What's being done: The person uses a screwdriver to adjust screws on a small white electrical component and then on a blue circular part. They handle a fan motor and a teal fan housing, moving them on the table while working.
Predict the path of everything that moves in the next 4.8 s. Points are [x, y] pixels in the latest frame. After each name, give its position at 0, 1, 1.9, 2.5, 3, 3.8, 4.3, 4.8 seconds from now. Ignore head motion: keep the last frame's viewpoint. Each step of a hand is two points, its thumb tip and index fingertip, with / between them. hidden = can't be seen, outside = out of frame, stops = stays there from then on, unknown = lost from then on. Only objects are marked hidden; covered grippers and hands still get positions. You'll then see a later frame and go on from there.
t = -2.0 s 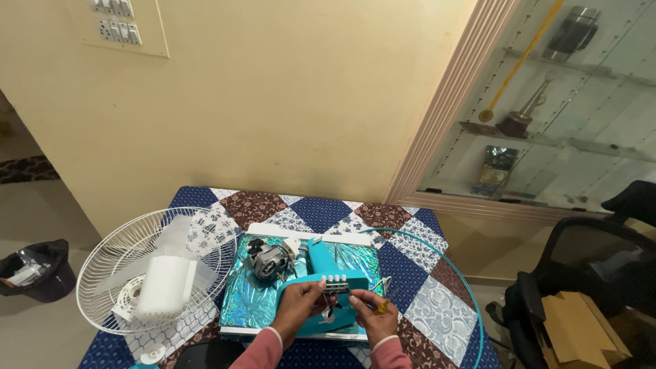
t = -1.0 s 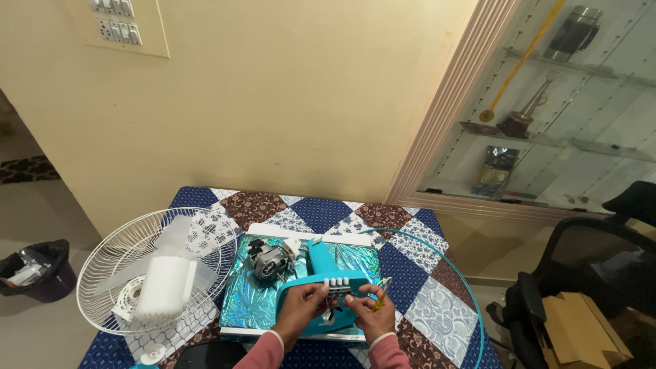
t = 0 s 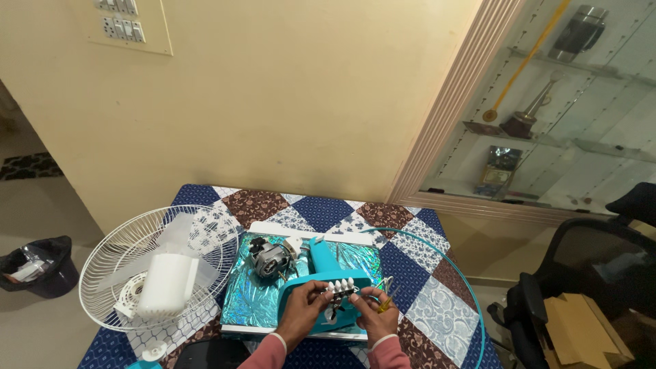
left hand: [330, 293]/[332, 289] [327, 291]/[334, 291] [326, 289]/[334, 296] [322, 284]/[331, 295] [325, 282]/[335, 293] [329, 291]/[332, 290] stops

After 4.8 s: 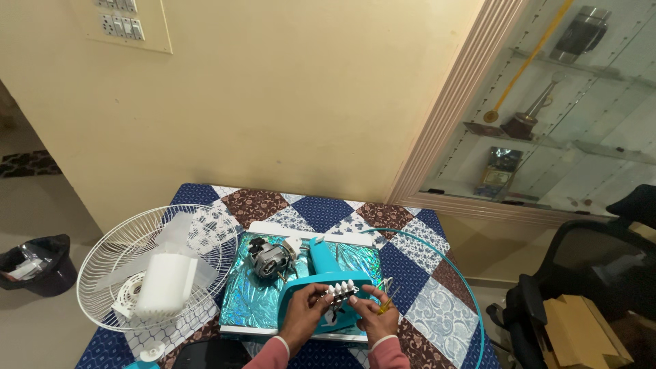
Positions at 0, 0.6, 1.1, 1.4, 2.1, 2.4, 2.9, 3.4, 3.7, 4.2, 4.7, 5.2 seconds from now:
yellow-handled screwdriver: [385, 304] [373, 303] [370, 304] [376, 302] [380, 306] [372, 304] [368, 305] [378, 311] [380, 308] [374, 304] stops
right hand: [353, 300]/[363, 288] [351, 299]/[352, 290] [346, 301]/[349, 291] [347, 302]/[354, 290] [350, 305]/[350, 301] [354, 295]/[350, 297] [355, 295]/[349, 305] [350, 304]/[348, 293] stops

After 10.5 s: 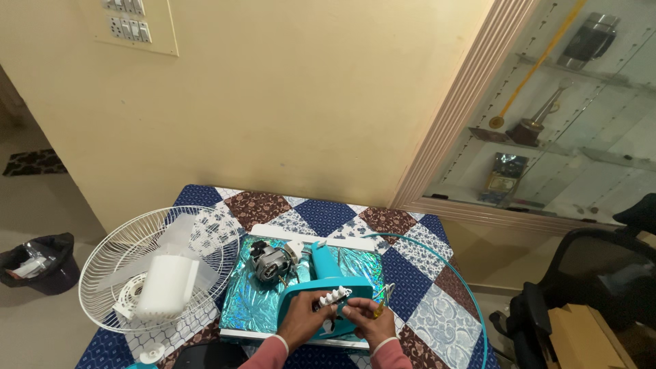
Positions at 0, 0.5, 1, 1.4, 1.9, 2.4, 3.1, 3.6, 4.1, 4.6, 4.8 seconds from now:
push-button switch assembly: [334, 296] [329, 295] [327, 294] [329, 296] [331, 298] [330, 302] [325, 307] [323, 321] [307, 319] [302, 318] [299, 315]
yellow-handled screwdriver: [379, 309] [376, 310] [378, 309] [375, 313] [373, 311] [371, 315] [363, 321] [363, 326] [339, 323] [327, 319] [328, 316]
left hand: [334, 307]/[337, 300] [333, 302]/[331, 305] [329, 300]/[330, 301] [331, 303]/[329, 298] [332, 306]/[330, 298] [331, 312]/[328, 299] [325, 315]/[321, 304] [318, 339]/[318, 323] [308, 337]/[307, 331] [304, 324]/[307, 327] [303, 326]/[304, 318]
right hand: [346, 310]/[350, 304] [347, 306]/[352, 304] [350, 307]/[352, 299] [347, 310]/[348, 305] [345, 312]/[355, 305] [343, 317]/[354, 310] [337, 330]/[347, 302] [337, 337]/[340, 314] [324, 333]/[318, 312] [314, 321]/[313, 307] [315, 312]/[315, 305]

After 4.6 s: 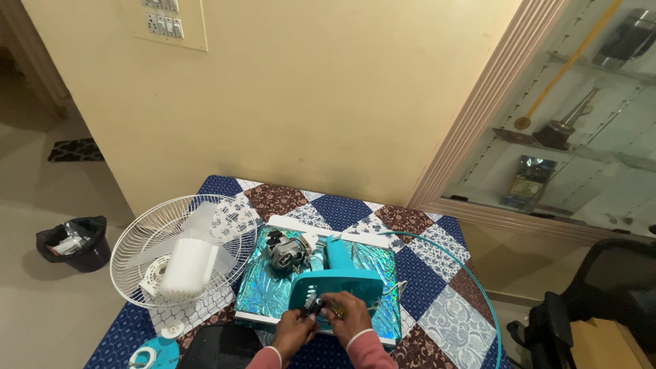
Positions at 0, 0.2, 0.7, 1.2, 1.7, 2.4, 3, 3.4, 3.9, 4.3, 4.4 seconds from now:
left hand: [315, 316]/[317, 318] [314, 317]/[315, 310] [312, 320]/[316, 316] [296, 297]/[280, 265] [296, 303]/[305, 274] [295, 303]/[301, 279] stops
right hand: [325, 312]/[324, 298] [325, 303]/[326, 297] [325, 297]/[324, 291] [325, 300]/[321, 295] [326, 298]/[321, 291] [323, 302]/[332, 292] [319, 306]/[324, 296] [327, 308]/[327, 295] [328, 310]/[328, 296] [312, 306]/[326, 295] [313, 305]/[325, 297]

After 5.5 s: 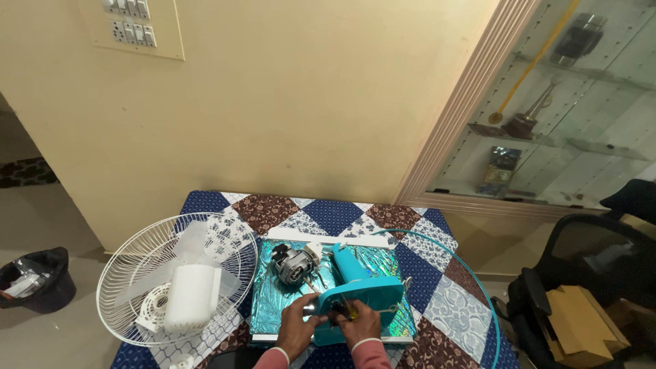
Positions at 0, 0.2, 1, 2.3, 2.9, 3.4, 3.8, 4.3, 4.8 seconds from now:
yellow-handled screwdriver: [352, 312] [348, 312] [363, 320] outside outside outside [369, 341] [367, 355] outside
left hand: [323, 319]/[320, 296] [322, 316]/[319, 294] [320, 319]/[317, 298] [417, 344]/[413, 343] outside [400, 348]/[395, 343] [366, 333]/[363, 326] [365, 340]/[360, 334] [401, 358]/[396, 354]
right hand: [335, 314]/[344, 307] [334, 313]/[341, 305] [346, 318]/[353, 308] outside outside [399, 367]/[401, 350] [364, 348]/[365, 332] [362, 365]/[364, 351] outside

